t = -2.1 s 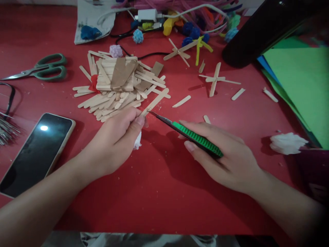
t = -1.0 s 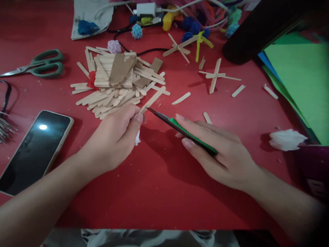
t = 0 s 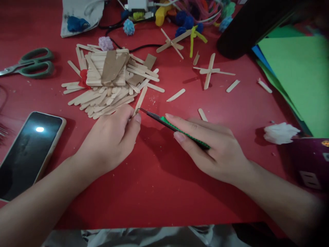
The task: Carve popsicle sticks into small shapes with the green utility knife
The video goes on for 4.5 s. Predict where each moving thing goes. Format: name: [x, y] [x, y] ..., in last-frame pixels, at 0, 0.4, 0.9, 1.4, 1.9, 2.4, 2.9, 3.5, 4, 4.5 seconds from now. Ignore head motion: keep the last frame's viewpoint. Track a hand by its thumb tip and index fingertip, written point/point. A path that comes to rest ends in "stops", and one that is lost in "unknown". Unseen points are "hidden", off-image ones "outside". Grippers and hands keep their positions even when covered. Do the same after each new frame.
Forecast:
wooden popsicle stick: [140, 102] [140, 100] [140, 100] [135, 96] [142, 102] [143, 103] [143, 103] [144, 106] [144, 104] [146, 104]
left hand: [138, 118]/[130, 130] [139, 118]/[130, 133] [136, 117]/[129, 132] [132, 113]/[124, 129] [137, 118]/[127, 132] [136, 116]/[129, 132] [136, 115]/[124, 133] [136, 119]/[129, 132] [136, 116]/[130, 131] [138, 118]/[130, 133]
right hand: [180, 136]/[162, 118] [180, 137]/[163, 118] [181, 137]/[164, 118] [183, 135]/[166, 117] [183, 134]/[167, 115] [183, 135]/[167, 117] [183, 135]/[166, 117] [184, 136]/[167, 118] [183, 136]/[168, 120] [181, 135]/[171, 125]

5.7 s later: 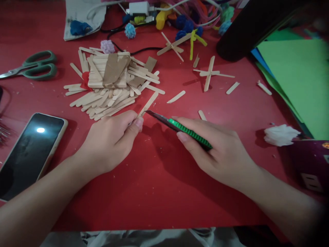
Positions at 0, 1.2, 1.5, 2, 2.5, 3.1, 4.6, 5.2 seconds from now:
wooden popsicle stick: [147, 106] [147, 106] [146, 107] [140, 100] [146, 106] [146, 106] [146, 107] [136, 96]
left hand: [140, 121]/[131, 135] [139, 116]/[134, 132] [140, 117]/[134, 133] [135, 114]/[130, 129] [139, 119]/[129, 132] [139, 119]/[131, 133] [138, 120]/[131, 135] [131, 113]/[129, 128]
right hand: [182, 135]/[168, 125] [182, 136]/[169, 120] [182, 136]/[169, 118] [182, 136]/[167, 120] [181, 136]/[168, 120] [182, 136]/[167, 119] [183, 136]/[170, 121] [182, 139]/[169, 125]

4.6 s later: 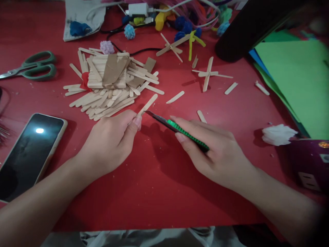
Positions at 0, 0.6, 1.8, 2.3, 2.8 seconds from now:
wooden popsicle stick: [145, 108] [135, 97] [145, 106] stops
left hand: [137, 120]/[130, 135] [130, 113]/[128, 129] [137, 119]/[130, 129] [134, 119]/[125, 132] [135, 121]/[125, 133]

